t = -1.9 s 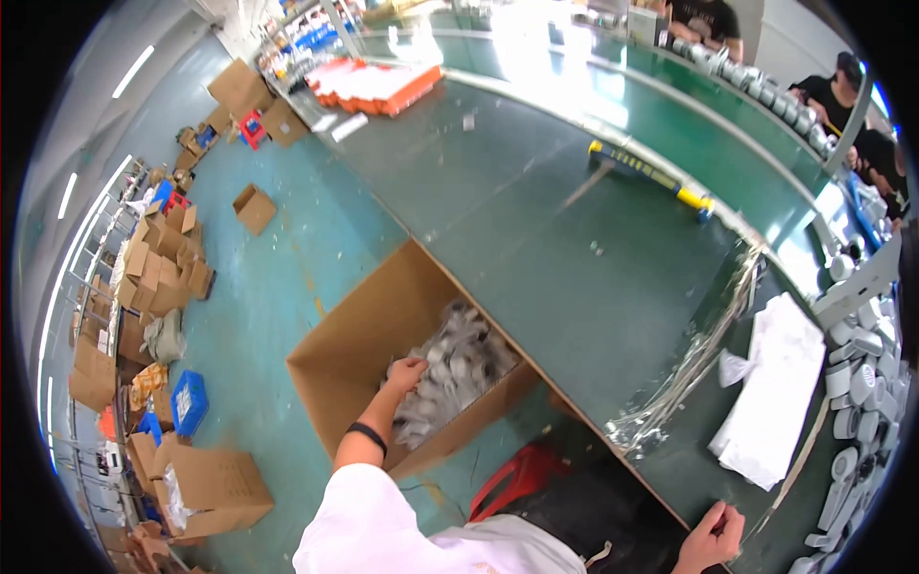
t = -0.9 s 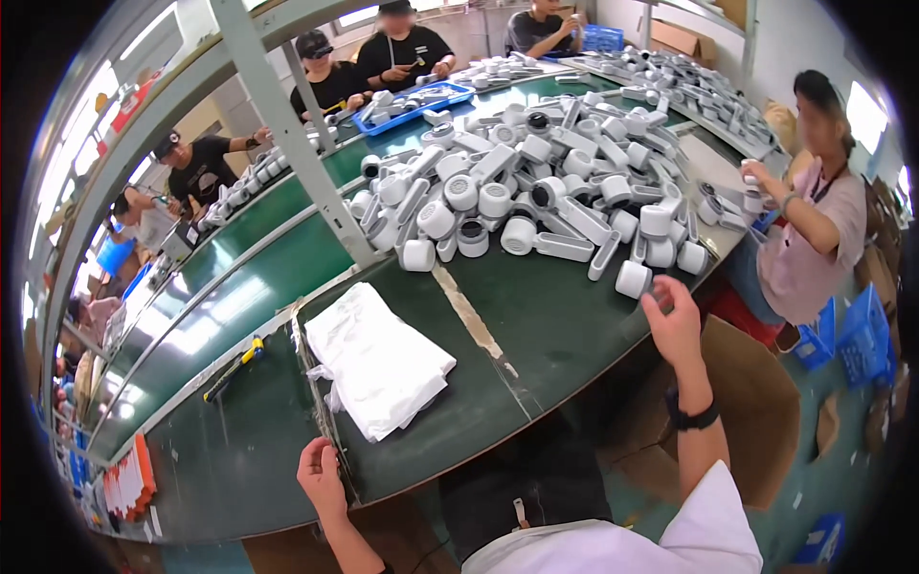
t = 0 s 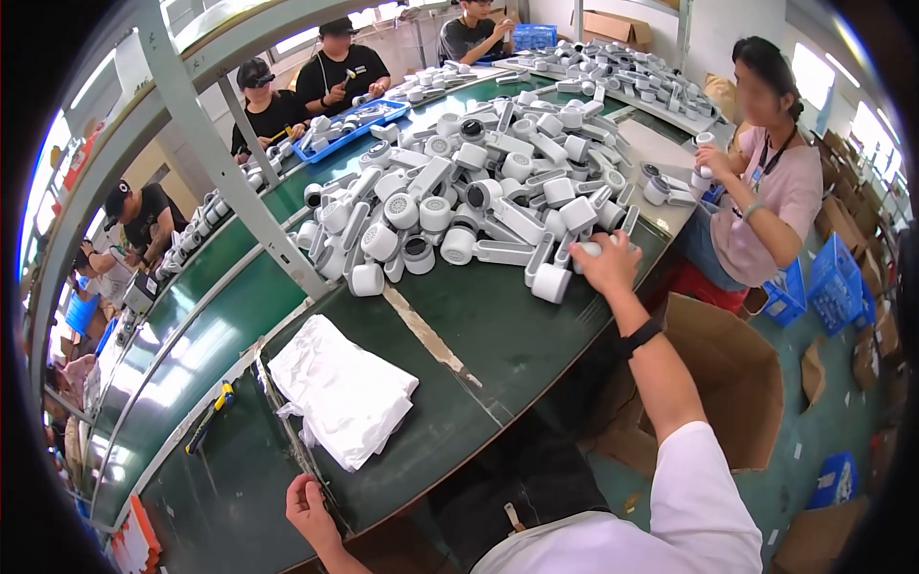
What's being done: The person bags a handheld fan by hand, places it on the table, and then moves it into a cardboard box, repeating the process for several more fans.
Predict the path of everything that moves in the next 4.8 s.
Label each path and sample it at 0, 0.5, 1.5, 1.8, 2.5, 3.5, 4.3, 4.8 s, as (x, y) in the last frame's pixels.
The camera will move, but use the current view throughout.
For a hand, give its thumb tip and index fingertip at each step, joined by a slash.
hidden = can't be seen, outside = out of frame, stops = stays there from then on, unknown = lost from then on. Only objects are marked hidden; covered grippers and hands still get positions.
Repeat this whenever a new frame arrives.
white handheld fan: (600, 251) (600, 276) (538, 333) (491, 370) (453, 417) (405, 446) (422, 466) (395, 447)
clear plastic bag: hidden hidden hidden hidden (357, 418) (362, 429) (368, 419) (364, 439)
left hand: (308, 482)/(309, 475) (309, 483)/(309, 476) (363, 442)/(352, 431) (371, 432)/(365, 426) (351, 404)/(354, 402) (361, 418)/(369, 417) (342, 409)/(351, 408) (353, 434)/(358, 431)
right hand: (571, 249)/(593, 239) (617, 265)/(617, 245) (537, 344)/(528, 332) (492, 396)/(483, 367) (463, 445)/(451, 408) (428, 457)/(400, 400) (456, 475)/(426, 391) (415, 458)/(388, 405)

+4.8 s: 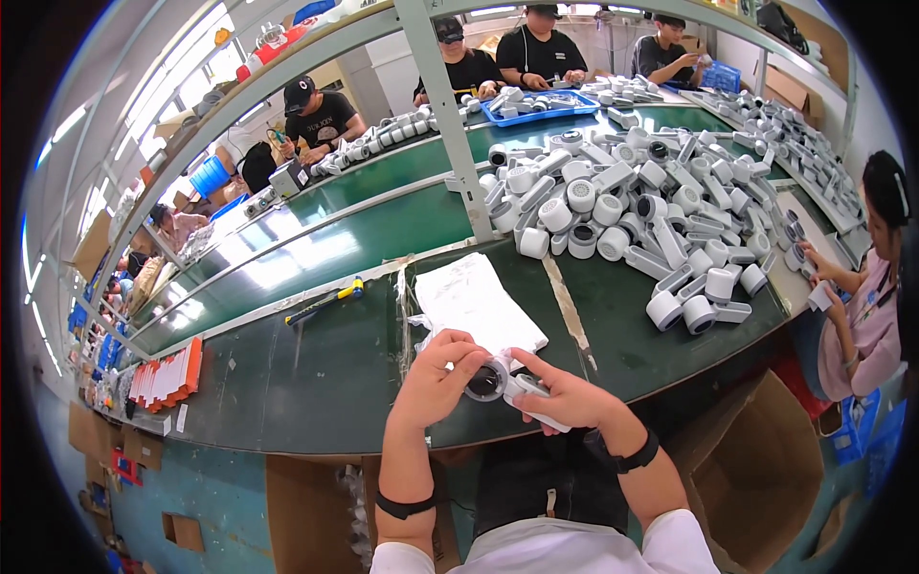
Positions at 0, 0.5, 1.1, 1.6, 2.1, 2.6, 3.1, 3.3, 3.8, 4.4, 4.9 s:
white handheld fan: (508, 385) (528, 343) (518, 335) (498, 351) (420, 339) (321, 376) (329, 372) stops
clear plastic bag: (490, 364) (526, 331) (521, 342) (507, 340) (418, 336) (323, 377) stops
left hand: (481, 357)/(485, 358) (538, 383)/(533, 377) (495, 370)/(479, 344) (502, 379)/(513, 364) (440, 379)/(431, 360) (329, 407)/(303, 398) (332, 421)/(307, 396) (336, 413)/(326, 397) (322, 415)/(319, 413) (381, 417)/(378, 410) (385, 415)/(383, 411)
right hand: (517, 403)/(514, 351) (528, 375)/(543, 328) (531, 346)/(530, 336) (553, 336)/(550, 322) (534, 389)/(531, 376) (551, 380)/(553, 376) (559, 381)/(558, 377) (559, 381)/(560, 378) (555, 385)/(556, 382) (640, 357)/(641, 346) (727, 318)/(731, 297)

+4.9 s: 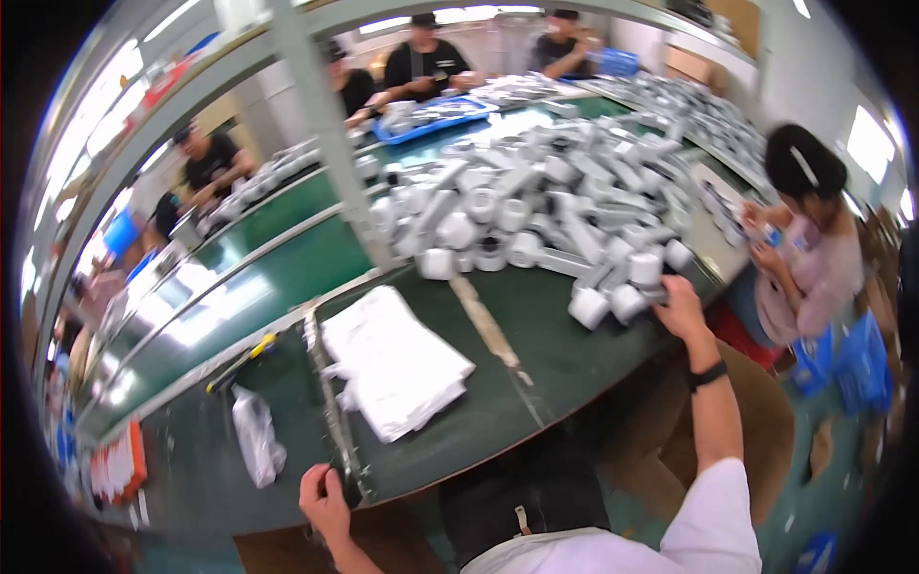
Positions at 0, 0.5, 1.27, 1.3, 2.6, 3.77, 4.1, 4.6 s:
white handheld fan: (646, 273) (619, 293) (629, 325) (631, 322) (533, 367) (512, 390) (513, 377) (507, 385)
left hand: (332, 469)/(329, 465) (346, 468)/(340, 464) (333, 473)/(330, 469) (336, 470)/(332, 467) (432, 395)/(428, 390) (415, 389)/(407, 384) (406, 380)/(400, 375) (411, 372)/(404, 368)
right hand: (663, 303)/(665, 281) (633, 328)/(630, 300) (640, 345)/(637, 322) (642, 344)/(640, 322) (523, 392)/(523, 378) (503, 412)/(504, 394) (500, 404)/(503, 388) (494, 410)/(498, 393)

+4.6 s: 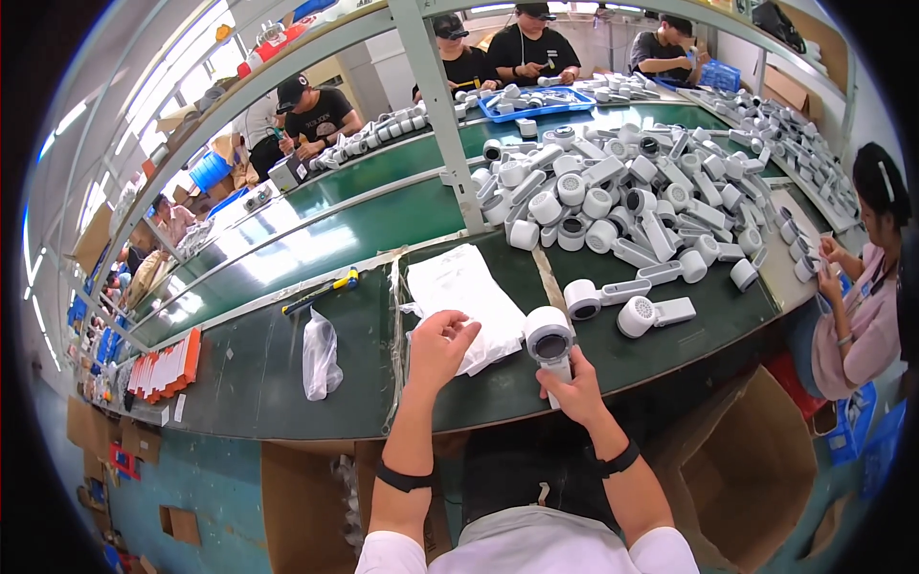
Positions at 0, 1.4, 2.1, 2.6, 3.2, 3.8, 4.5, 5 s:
white handheld fan: (553, 352) (539, 324) (503, 346) (496, 320) (488, 300) (455, 313) (259, 378) (292, 357)
clear plastic bag: (477, 342) (482, 334) (480, 354) (482, 313) (485, 301) (453, 310) (263, 379) (294, 358)
left hand: (471, 324)/(465, 320) (474, 311)/(470, 311) (468, 325)/(468, 325) (503, 350)/(501, 342) (504, 361)/(503, 355) (470, 353)/(466, 329) (280, 401)/(271, 398) (299, 379)/(280, 375)
right hand: (537, 373)/(545, 359) (526, 347)/(540, 326) (512, 363)/(516, 328) (509, 341)/(534, 297) (498, 326)/(528, 277) (469, 338)/(487, 316) (553, 354)/(552, 356) (553, 363)/(557, 365)

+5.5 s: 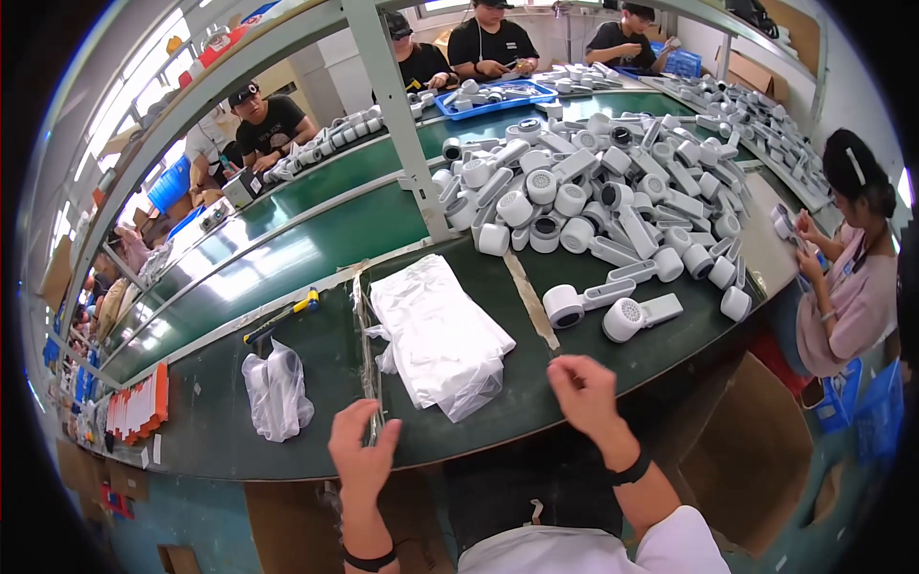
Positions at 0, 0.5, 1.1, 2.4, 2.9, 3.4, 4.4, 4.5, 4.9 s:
white handheld fan: (639, 316) (635, 321) (538, 412) (492, 357) (439, 376) (285, 405) (249, 405) (251, 402) (241, 404)
clear plastic bag: hidden (468, 382) (467, 376) (494, 365) (444, 369) (293, 407) (251, 405) (253, 402) (240, 408)
left hand: (388, 423)/(372, 406) (469, 385)/(460, 373) (467, 369)/(463, 366) (521, 454)/(521, 444) (472, 417)/(462, 383) (323, 434)/(304, 420) (259, 424)/(237, 416) (261, 423)/(239, 417) (334, 418)/(319, 405)
right hand: (563, 364)/(564, 361) (655, 343)/(655, 308) (569, 423)/(545, 394) (506, 381)/(519, 346) (473, 402)/(484, 392) (475, 421)/(474, 413) (493, 412)/(496, 409) (494, 412)/(497, 409) (497, 409)/(498, 400)

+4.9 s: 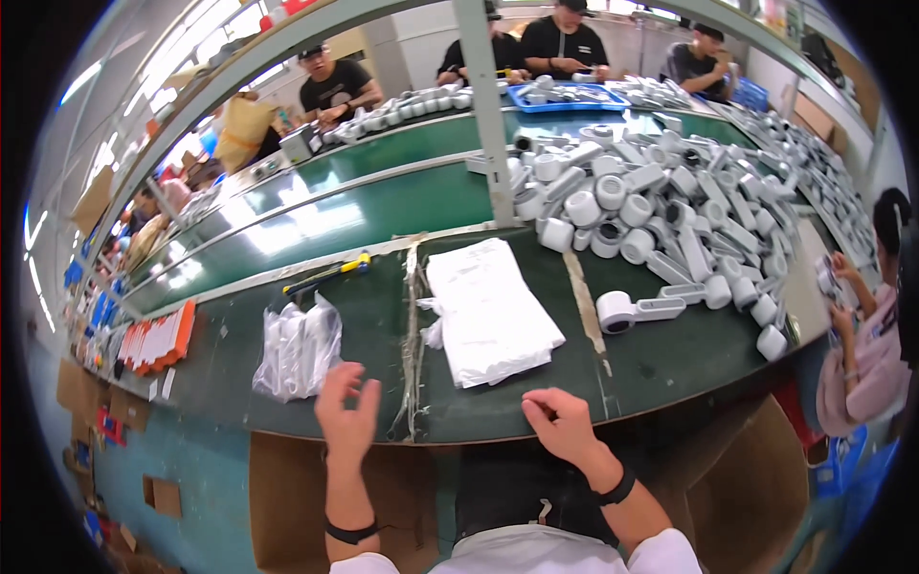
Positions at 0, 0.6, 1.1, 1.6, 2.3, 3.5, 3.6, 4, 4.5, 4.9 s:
white handheld fan: (635, 310) (624, 314) (566, 384) (506, 376) (522, 334) (419, 326) (379, 340) (224, 371) (260, 363) (260, 363)
clear plastic bag: hidden hidden (490, 349) (484, 352) (514, 326) (430, 330) (385, 342) (224, 372) (258, 366) (258, 366)
left hand: (366, 386)/(354, 370) (486, 361)/(484, 354) (483, 330)/(479, 324) (474, 336)/(473, 331) (516, 376)/(513, 372) (435, 369)/(438, 349) (394, 379)/(392, 358) (239, 397)/(223, 390) (266, 368)/(251, 362) (331, 372)/(303, 358)
right hand: (530, 403)/(532, 394) (651, 326)/(643, 303) (576, 407)/(574, 378) (524, 396)/(532, 343) (537, 363)/(567, 318) (511, 382)/(513, 376) (508, 407)/(507, 399) (533, 412)/(535, 407) stops

